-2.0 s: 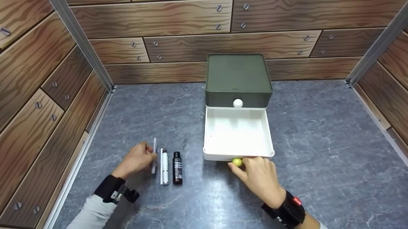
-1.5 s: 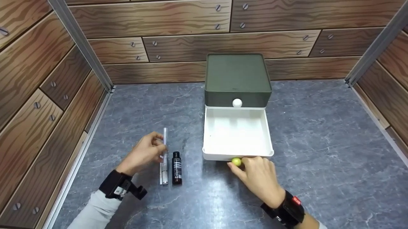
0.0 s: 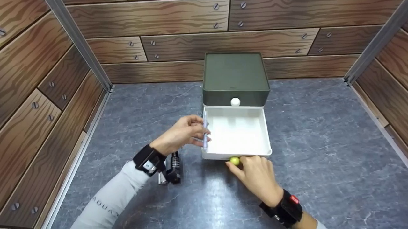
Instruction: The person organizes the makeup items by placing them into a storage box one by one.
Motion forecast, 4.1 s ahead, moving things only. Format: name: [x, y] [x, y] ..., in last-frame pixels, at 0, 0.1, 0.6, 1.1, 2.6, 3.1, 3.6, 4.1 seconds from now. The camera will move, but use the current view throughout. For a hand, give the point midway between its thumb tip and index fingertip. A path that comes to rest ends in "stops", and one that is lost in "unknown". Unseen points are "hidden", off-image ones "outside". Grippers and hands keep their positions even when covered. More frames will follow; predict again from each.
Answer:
lavender cosmetic pen: [205, 130] [209, 129] [224, 132] [237, 134] [246, 138] stops
left hand: [213, 132] [216, 130] [230, 132] [242, 134] [249, 137] [249, 135] [242, 125] [213, 118]

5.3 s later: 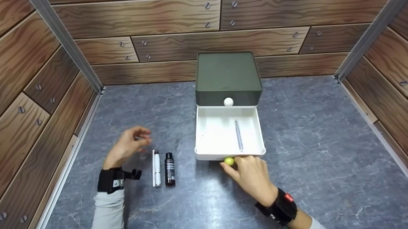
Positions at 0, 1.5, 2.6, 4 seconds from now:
thin white makeup pencil: [154, 168] [148, 167] [140, 147] [198, 125]
left hand: [159, 140] [158, 154] [147, 140] [204, 123]

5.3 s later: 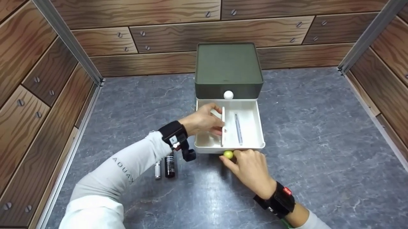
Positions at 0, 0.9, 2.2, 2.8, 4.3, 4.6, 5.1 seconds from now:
white drawer with green knob: [229, 127] [229, 127] [229, 127] [228, 123] [228, 107] stops
left hand: [230, 123] [231, 133] [211, 79] stops
right hand: [234, 163] [234, 163] [234, 163] [234, 156] [232, 123] [231, 118] [230, 123]

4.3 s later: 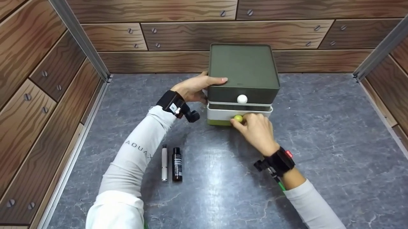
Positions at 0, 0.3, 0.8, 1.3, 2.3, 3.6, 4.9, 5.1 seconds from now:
lime green drawer: [228, 123] [228, 123] [228, 123] [233, 120] [235, 126] [234, 135] [239, 142] [237, 142]
left hand: [227, 82] [228, 82] [227, 82] [227, 82] [225, 78] [217, 78] stops
right hand: [244, 128] [243, 123] [241, 127] [240, 130] [239, 140] [238, 163] [246, 175] [243, 176]

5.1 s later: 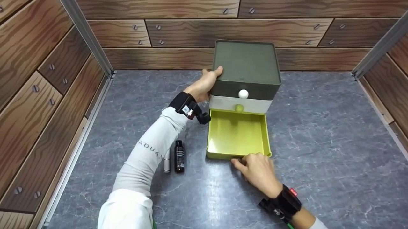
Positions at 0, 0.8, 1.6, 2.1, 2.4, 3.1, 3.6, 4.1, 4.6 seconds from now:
white cosmetic tube with dark tip: [167, 161] [167, 161] [167, 161] [165, 155] [165, 155] [178, 144] [203, 140] [218, 138] [228, 135]
left hand: [217, 74] [207, 96] [175, 146] [174, 151] [173, 150] [185, 140] [209, 137] [222, 136] [232, 135]

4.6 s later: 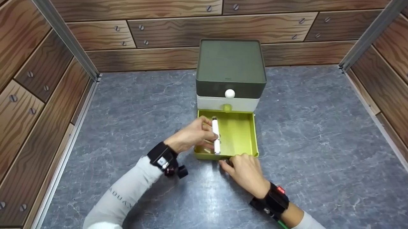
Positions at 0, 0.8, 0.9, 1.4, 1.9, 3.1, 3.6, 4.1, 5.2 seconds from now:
white cosmetic tube with dark tip: [216, 135] [229, 137] stops
small black bottle: [169, 164] [169, 164] [169, 164] [169, 164] [169, 164] [169, 164] [177, 159] [174, 158] [185, 141]
left hand: [221, 135] [236, 141] [236, 140] [237, 140] [239, 141] [183, 142] [183, 155] [180, 153] [191, 138]

